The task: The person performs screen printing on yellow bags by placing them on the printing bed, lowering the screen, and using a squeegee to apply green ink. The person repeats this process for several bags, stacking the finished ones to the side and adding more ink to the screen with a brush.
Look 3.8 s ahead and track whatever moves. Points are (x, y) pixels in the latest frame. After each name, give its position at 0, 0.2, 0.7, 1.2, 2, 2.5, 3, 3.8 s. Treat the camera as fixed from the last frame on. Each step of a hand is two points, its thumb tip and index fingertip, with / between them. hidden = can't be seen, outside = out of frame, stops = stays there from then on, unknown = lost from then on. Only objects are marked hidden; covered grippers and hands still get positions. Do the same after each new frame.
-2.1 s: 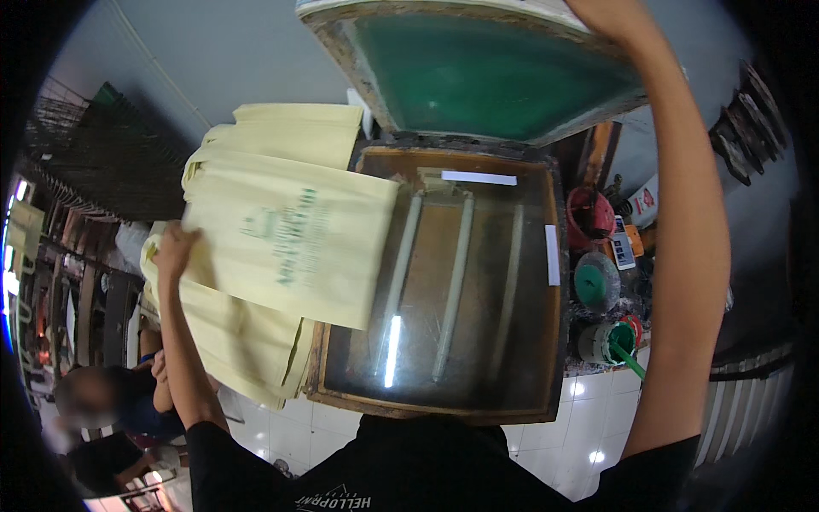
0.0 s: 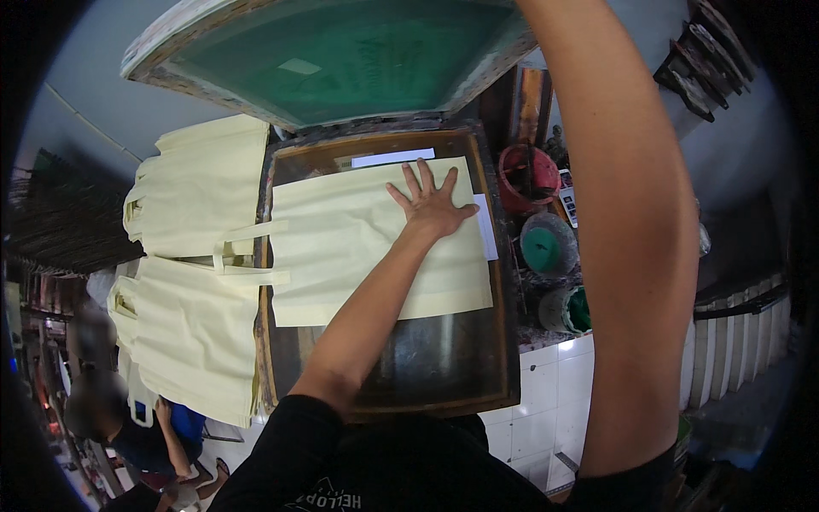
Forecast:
green-inked printing screen frame: (352, 54) (352, 55) (327, 218) (384, 241) (383, 236) (366, 235) stops
metal-handled squeegee: hidden hidden (296, 178) (400, 314) (395, 295) (361, 155) (360, 157) (379, 327)
yellow tote bag: (380, 243) (381, 241) (292, 250) stops
left hand: (478, 210)/(450, 170) (480, 207)/(450, 167) (327, 309)/(350, 288) (355, 351)/(376, 353) (356, 354)/(376, 361) (318, 281)/(330, 292) (335, 162)/(328, 157) (345, 336)/(337, 324)
right hand: outside outside (386, 215)/(408, 197) (418, 318)/(417, 308) (413, 303)/(408, 289) (384, 160)/(397, 152) (378, 162)/(412, 151) (404, 326)/(431, 317)

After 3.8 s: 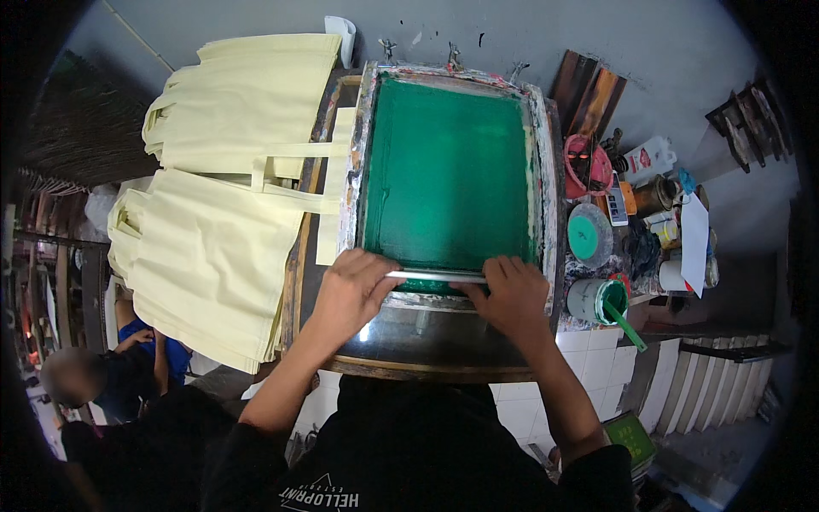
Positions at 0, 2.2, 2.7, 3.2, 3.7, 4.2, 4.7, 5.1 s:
green-inked printing screen frame: (448, 177) hidden (528, 0) outside outside (532, 43) (454, 178) (453, 184)
metal-handled squeegee: (438, 276) hidden hidden outside outside outside (449, 272) (452, 120)
yellow tote bag: (335, 186) (206, 220) hidden hidden hidden hidden hidden hidden
yellow tote bag: hidden hidden (390, 215) (409, 202) (425, 195) (336, 172) stops
left hand: (400, 281)/(393, 266) (257, 310)/(257, 304) (489, 281)/(482, 257) (518, 195)/(499, 147) (537, 187)/(514, 137) (546, 154)/(524, 112) (423, 311)/(430, 322) (421, 315)/(431, 320)

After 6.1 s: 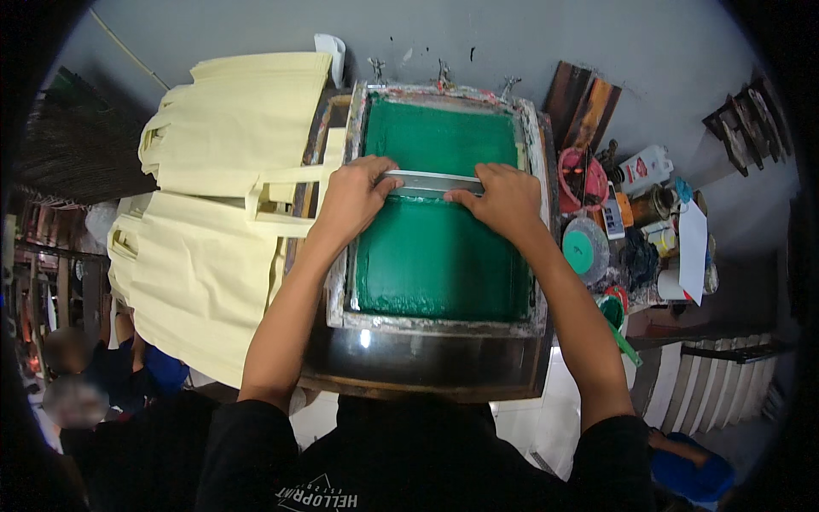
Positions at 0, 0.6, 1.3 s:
green-inked printing screen frame: (442, 211) (442, 211) (472, 34)
metal-handled squeegee: (433, 183) (432, 300) outside
yellow tote bag: (333, 160) (333, 160) (425, 213)
left hand: (398, 181)/(392, 168) (383, 337)/(351, 276) (338, 236)/(311, 211)
right hand: (447, 199)/(485, 185) (456, 311)/(480, 305) outside

